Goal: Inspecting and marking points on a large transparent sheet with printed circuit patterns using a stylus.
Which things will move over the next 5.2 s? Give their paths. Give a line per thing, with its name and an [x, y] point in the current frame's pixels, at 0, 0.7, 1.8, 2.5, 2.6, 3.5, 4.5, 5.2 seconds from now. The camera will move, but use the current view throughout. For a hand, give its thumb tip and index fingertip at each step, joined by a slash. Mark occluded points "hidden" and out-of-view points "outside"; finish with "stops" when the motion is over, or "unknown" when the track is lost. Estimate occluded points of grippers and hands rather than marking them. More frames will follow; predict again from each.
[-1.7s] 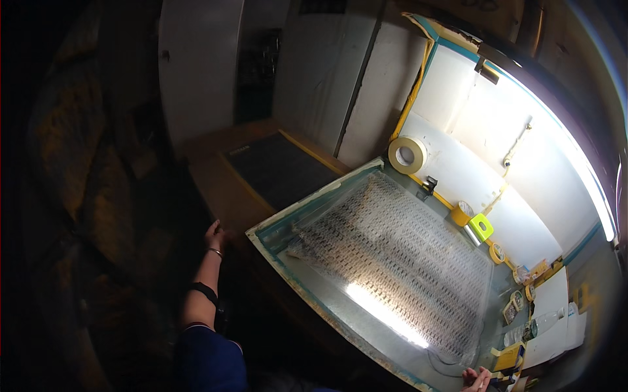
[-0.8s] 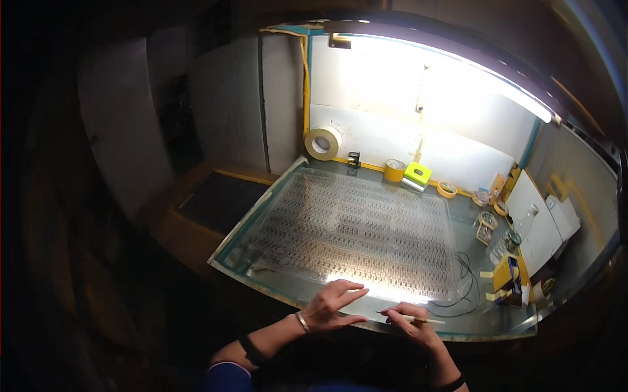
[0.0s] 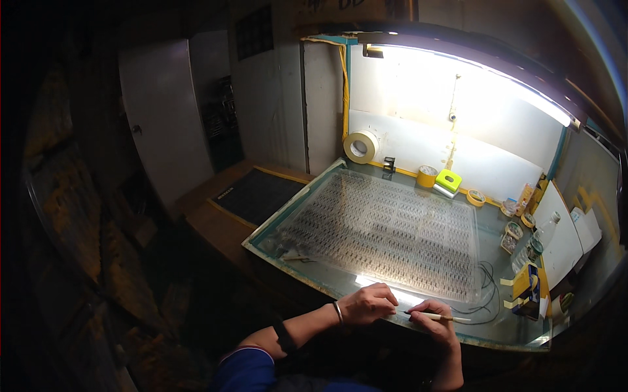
white stylus knife with tan band: [436, 317] [502, 320] [497, 323] [515, 318] [518, 318] [510, 327] [498, 322] [499, 324]
transparent sheet with printed circuit patterns: [391, 231] [391, 231] [391, 231] [391, 231] [391, 231] [391, 231] [398, 244] [388, 247]
left hand: [392, 313]/[392, 311] [353, 263]/[347, 239] [346, 264]/[337, 242] [358, 265]/[346, 243] [359, 266]/[347, 244] [355, 271]/[347, 247] [367, 279]/[364, 252] [365, 285]/[363, 275]
right hand: [414, 313]/[411, 312] [502, 300]/[493, 296] [497, 296]/[487, 295] [510, 295]/[502, 293] [511, 295]/[503, 292] [505, 302]/[501, 299] [493, 301]/[490, 299] [493, 303]/[491, 301]

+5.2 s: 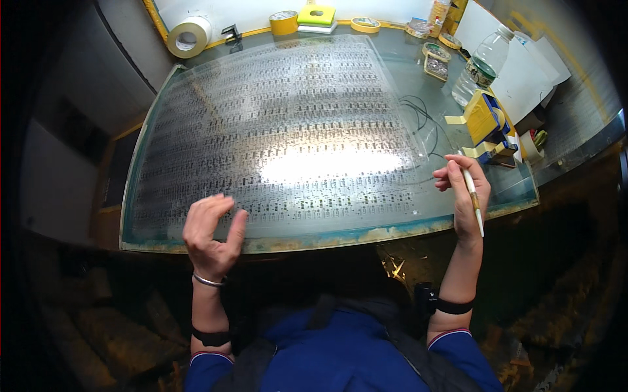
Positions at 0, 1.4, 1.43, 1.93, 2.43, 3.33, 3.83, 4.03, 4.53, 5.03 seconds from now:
white stylus knife with tan band: [472, 193] [464, 199] [464, 197] [430, 211] [463, 204] [397, 203] [401, 216] [397, 212] [398, 221] [393, 215]
transparent sheet with printed circuit patterns: [275, 125] [283, 127] [282, 127] [272, 129] [270, 139] [271, 140] [275, 143] [274, 142] [271, 142] [268, 141]
left hand: [242, 214]/[230, 203] [240, 231]/[242, 216] [236, 225]/[237, 210] [183, 180]/[185, 168] [239, 251]/[236, 231] [260, 253]/[245, 222] [260, 254]/[245, 223] unknown
right hand: [452, 162]/[446, 157] [433, 178]/[440, 165] [434, 178]/[439, 165] [399, 209]/[404, 194] [447, 170]/[446, 170] [356, 197]/[352, 198] [357, 211]/[355, 207] [356, 209]/[353, 204] [360, 229]/[357, 225] [346, 213]/[342, 203]

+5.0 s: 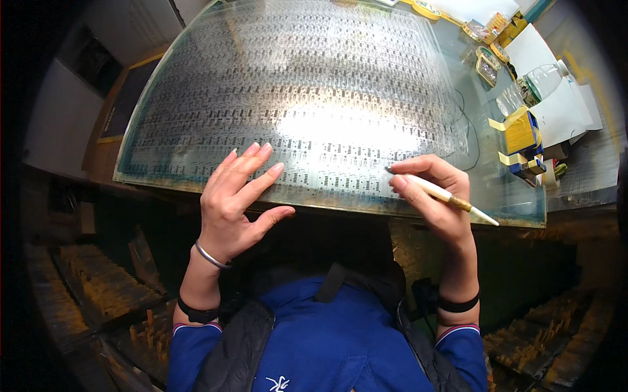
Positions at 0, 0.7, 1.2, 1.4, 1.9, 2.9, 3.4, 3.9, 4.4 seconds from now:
white stylus knife with tan band: [443, 195] [401, 195] [495, 181] [488, 184] [487, 184] [464, 205] [470, 202] [468, 201] [468, 215]
transparent sheet with printed circuit patterns: [304, 90] [294, 91] [301, 99] [311, 97] [321, 94] [319, 88] [316, 89] stops
left hand: [284, 209]/[279, 166] [287, 211]/[283, 166] [252, 245]/[246, 203] [256, 241]/[247, 196] [266, 231]/[262, 180] [273, 207]/[265, 160] stops
right hand: [396, 181]/[393, 169] [354, 191]/[351, 185] [474, 162]/[465, 159] [470, 161]/[462, 157] [467, 162]/[460, 157] [428, 200]/[425, 195] [430, 201]/[428, 200] [430, 203]/[428, 199] [430, 218]/[431, 215]

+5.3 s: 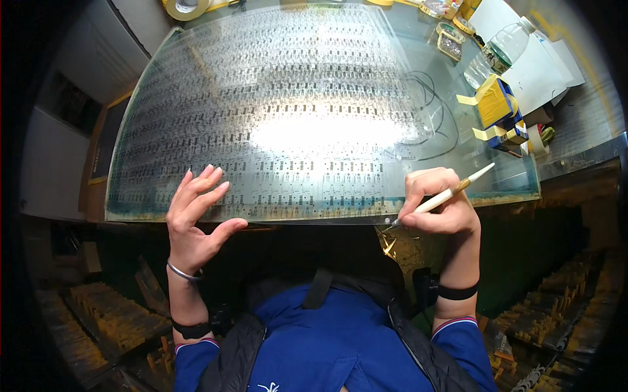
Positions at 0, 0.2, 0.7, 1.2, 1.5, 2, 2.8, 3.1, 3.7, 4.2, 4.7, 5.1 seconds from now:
white stylus knife with tan band: [439, 199] [459, 185] [476, 211] [462, 239] [482, 226] [475, 223] [464, 207] [451, 206] [466, 216] [442, 173] [433, 178] [433, 177]
left hand: [243, 222]/[227, 183] [258, 225]/[243, 176] [331, 241]/[343, 204] unknown
right hand: [404, 214]/[405, 212] [425, 166]/[401, 160] [459, 200]/[433, 219] [432, 227]/[414, 227] [474, 202]/[446, 197] [475, 205]/[437, 186] [456, 167]/[435, 147] [437, 179]/[425, 156] [474, 206]/[441, 173] [401, 159]/[394, 154] [389, 168]/[385, 166] [389, 168]/[386, 166]

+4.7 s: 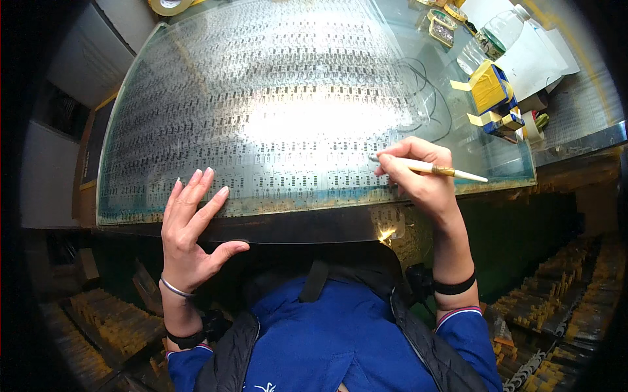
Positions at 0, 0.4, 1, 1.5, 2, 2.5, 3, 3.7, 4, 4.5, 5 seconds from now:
white stylus knife with tan band: [429, 168] [429, 166] [427, 167] [440, 169] [416, 189] [487, 179] [451, 166] [447, 165] [456, 167] [482, 186] [427, 214]
transparent sheet with printed circuit patterns: [257, 106] [256, 105] [255, 103] [254, 104] [256, 107] [259, 109] [270, 107] [226, 120] [201, 106] [182, 104] [272, 114]
right hand: [383, 158]/[380, 156] [384, 158]/[381, 156] [384, 158]/[381, 156] [402, 167]/[393, 169] [381, 164]/[376, 150] [476, 149]/[447, 150] [416, 151]/[423, 141] [417, 149]/[426, 138] [429, 142]/[432, 135] [475, 146]/[455, 141] [393, 214]/[399, 186]

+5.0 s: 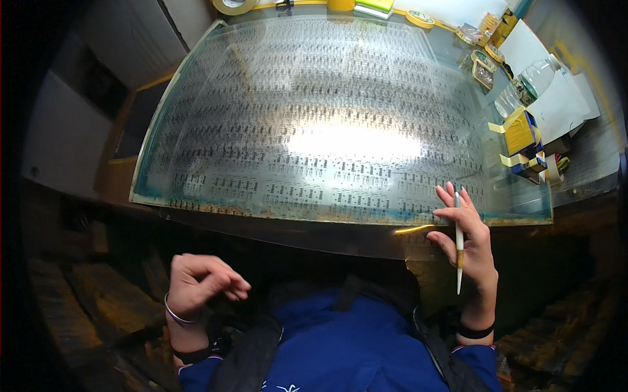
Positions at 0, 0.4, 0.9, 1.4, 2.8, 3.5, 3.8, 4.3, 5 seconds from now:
white stylus knife with tan band: [459, 239] [489, 244] [455, 208] [455, 205] [477, 197] [475, 268] [442, 279] [422, 293] [427, 294]
transparent sheet with printed circuit patterns: [332, 132] [346, 138] [354, 139] hidden [355, 142] [352, 128] [339, 124] stops
left hand: [227, 273]/[237, 278] [303, 254]/[286, 196] [306, 260]/[289, 206] unknown
right hand: [430, 237]/[439, 213] [466, 238]/[466, 214] [413, 194]/[410, 188] [412, 192]/[412, 194] [445, 174]/[437, 174] [466, 276]/[424, 268] [401, 288]/[384, 276] [376, 300]/[382, 295] [382, 302]/[390, 301]

